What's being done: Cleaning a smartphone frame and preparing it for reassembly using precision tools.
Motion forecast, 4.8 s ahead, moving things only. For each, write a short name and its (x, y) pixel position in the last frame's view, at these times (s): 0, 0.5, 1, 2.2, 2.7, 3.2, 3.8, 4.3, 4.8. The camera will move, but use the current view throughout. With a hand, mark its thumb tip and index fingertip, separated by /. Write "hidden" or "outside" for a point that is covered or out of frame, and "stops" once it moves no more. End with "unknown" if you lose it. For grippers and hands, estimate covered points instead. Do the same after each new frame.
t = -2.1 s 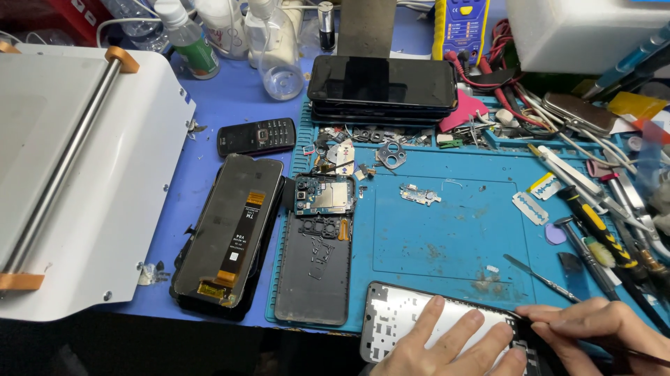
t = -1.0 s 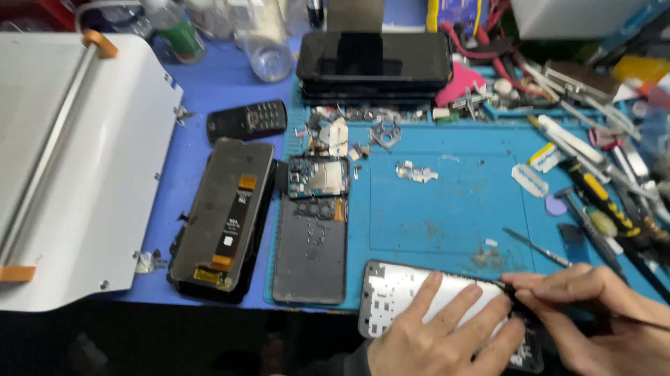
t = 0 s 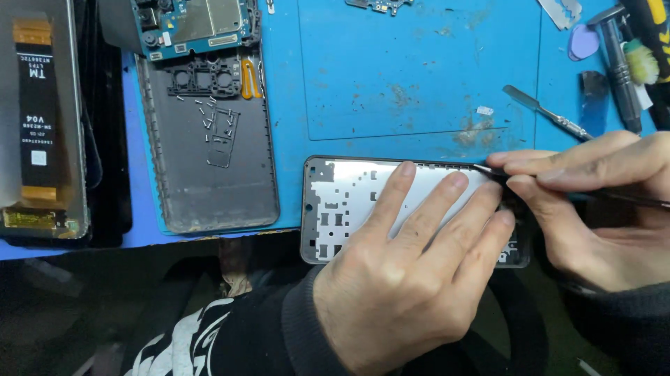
smartphone frame with silver plate: (416, 212) (420, 211) (416, 216) (415, 217) (416, 217) (413, 215) (416, 221) (425, 202) (430, 215)
black tweezers: (591, 193) (591, 195) (592, 193) (591, 198) (585, 196) (578, 194) (564, 198) (558, 180) (568, 187)
left hand: (486, 262)/(499, 213) (485, 267)/(499, 210) (479, 267)/(496, 215) (480, 272)/(492, 214) (480, 272)/(492, 211) (480, 274)/(495, 209) (477, 282)/(483, 215) (462, 226)/(463, 210) (481, 245)/(487, 226)
right hand: (530, 175)/(564, 173) (525, 176)/(545, 177) (520, 176)/(560, 167) (516, 180)/(560, 177) (507, 180)/(550, 174) (508, 180)/(551, 171) (486, 183)/(508, 180) (498, 164)/(513, 169) (479, 182)/(499, 176)

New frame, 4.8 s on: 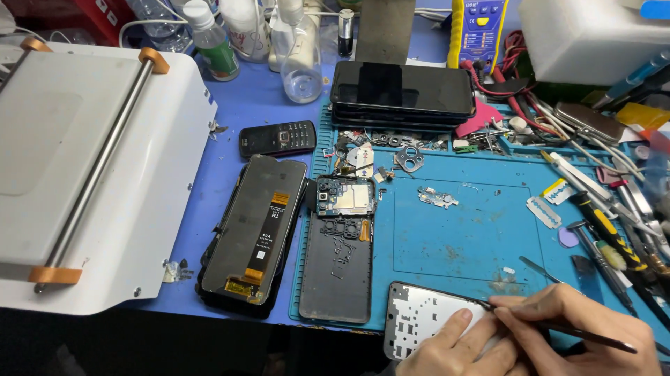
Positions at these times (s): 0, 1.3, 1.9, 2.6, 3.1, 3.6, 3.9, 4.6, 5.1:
smartphone frame with silver plate: (468, 336) (468, 342) (458, 328) (454, 327) (450, 326) (451, 327) stops
black tweezers: (559, 326) (554, 332) (573, 332) (540, 322) (530, 319) (542, 323) (526, 320) (527, 321) (514, 319)
left hand: (507, 364)/(510, 349) outside/(514, 354) (465, 375)/(472, 335) (463, 373)/(464, 328) (461, 373)/(457, 324) (460, 374)/(457, 326) outside/(459, 327) outside/(458, 331) outside/(458, 337)
right hand: (500, 317)/(512, 313) (496, 321)/(508, 319) (522, 311)/(548, 315) (499, 314)/(511, 314) (493, 308)/(507, 302) (505, 311)/(506, 314) (489, 303)/(502, 315) (491, 305)/(491, 305) (480, 303)/(487, 307)

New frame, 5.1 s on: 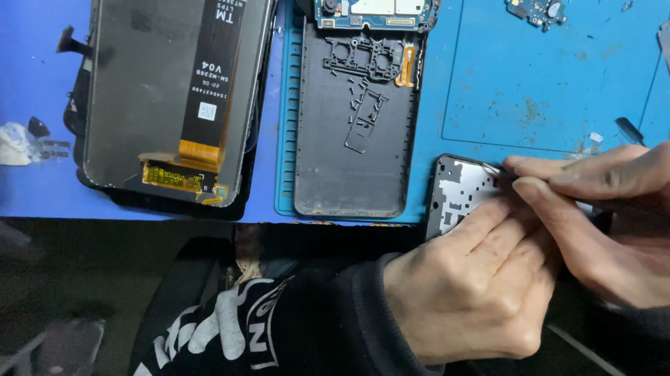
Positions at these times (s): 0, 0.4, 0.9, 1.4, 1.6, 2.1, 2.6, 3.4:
smartphone frame with silver plate: (526, 222) (536, 224) (539, 221) (525, 222) (530, 222) (553, 231) (546, 222) (546, 214)
black tweezers: (602, 200) (628, 203) (621, 197) (666, 210) outside outside (663, 201) (620, 180)
left hand: (521, 296)/(535, 233) (535, 290)/(540, 230) (526, 290)/(534, 233) (516, 229)/(536, 214) (515, 239)/(547, 224) (544, 256)/(583, 251) (544, 288)/(552, 242) (523, 289)/(557, 218)
right hand: (545, 173)/(558, 179) (543, 167)/(567, 163) (542, 161)/(569, 157) (520, 191)/(546, 191) (525, 189)/(542, 188) (594, 194)/(615, 203) (538, 184)/(592, 184) (544, 171)/(542, 171)

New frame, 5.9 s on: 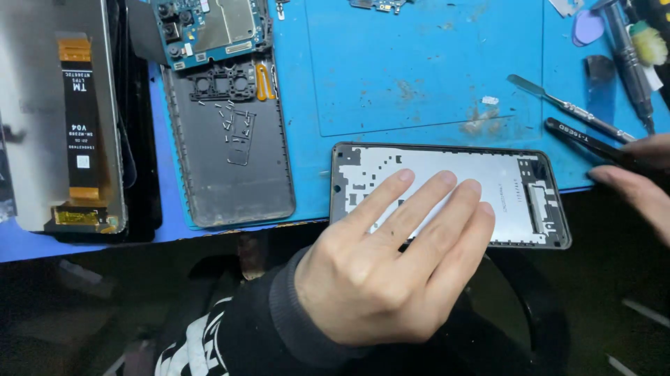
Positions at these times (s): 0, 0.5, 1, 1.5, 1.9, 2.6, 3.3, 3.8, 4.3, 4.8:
smartphone frame with silver plate: (448, 195) (468, 204) (436, 200) (429, 199) (425, 202) (429, 202) (437, 200) (439, 196) (440, 196) (445, 200)
metal spatula pry tool: (581, 115) (599, 115) (617, 158) (641, 217) (606, 232) (613, 211) (617, 196) (625, 196) (604, 205) (636, 205)
left hand: (463, 247)/(476, 203) (474, 259)/(495, 220) (490, 242)/(511, 199) (484, 241)/(507, 196) (478, 234)/(498, 196) (480, 244)/(495, 204) (486, 245)/(494, 205) (491, 251)/(501, 203) (495, 245)/(508, 201) (496, 250)/(513, 204)

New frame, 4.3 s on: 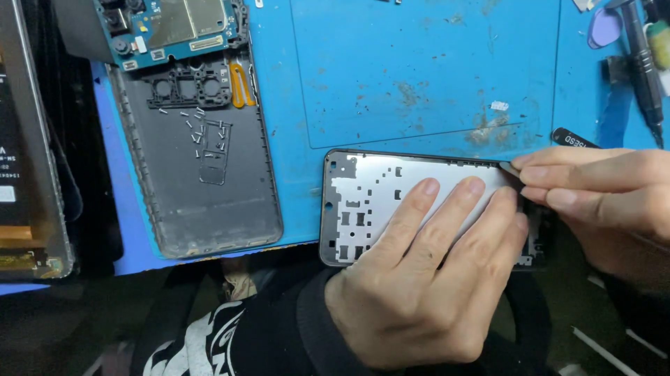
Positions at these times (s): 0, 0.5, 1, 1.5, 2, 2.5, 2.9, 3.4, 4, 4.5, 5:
metal spatula pry tool: (602, 209) (630, 205) (650, 185) (616, 256) (616, 251) (627, 242) (637, 256) (646, 250) (638, 244) (631, 244) (653, 222)
left hand: (497, 265)/(510, 217) (498, 271)/(515, 221) (496, 254)/(510, 212) (492, 250)/(512, 204) (494, 244)/(509, 201) (496, 261)/(511, 212) (497, 265)/(518, 215) (501, 266)/(520, 212) (499, 263)/(517, 212) (499, 266)/(514, 211) (499, 261)/(512, 209)
right hand: (561, 187)/(554, 180) (591, 183)/(578, 177) (597, 183)/(586, 175) (568, 195)/(572, 217) (575, 185)/(572, 204) (565, 187)/(559, 199) (582, 203)/(586, 202) (584, 214)/(577, 196) (578, 182)/(606, 204) (569, 189)/(561, 197) (590, 192)/(585, 177)

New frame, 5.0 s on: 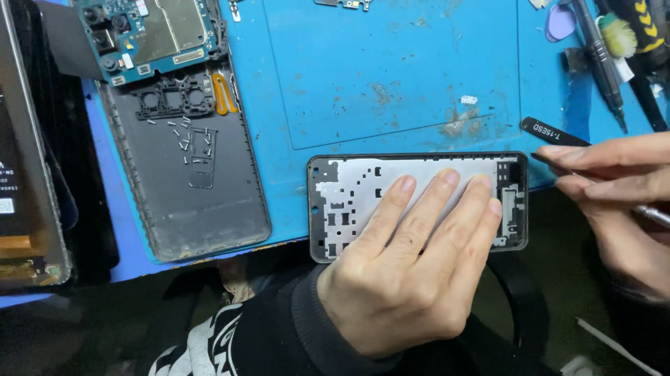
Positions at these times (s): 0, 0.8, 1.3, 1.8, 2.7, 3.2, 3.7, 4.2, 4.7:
metal spatula pry tool: (633, 207) (630, 190) (611, 182) (641, 154) (600, 231) (613, 228) (592, 226) (595, 223) (576, 212)
right hand: (573, 181)/(567, 167) (565, 166)/(556, 169) (549, 163)/(548, 161) (584, 153)/(596, 134) (556, 188)/(560, 195) (559, 182)/(553, 181) (533, 203)/(547, 194) (537, 204)/(538, 194) (520, 188)/(526, 190)

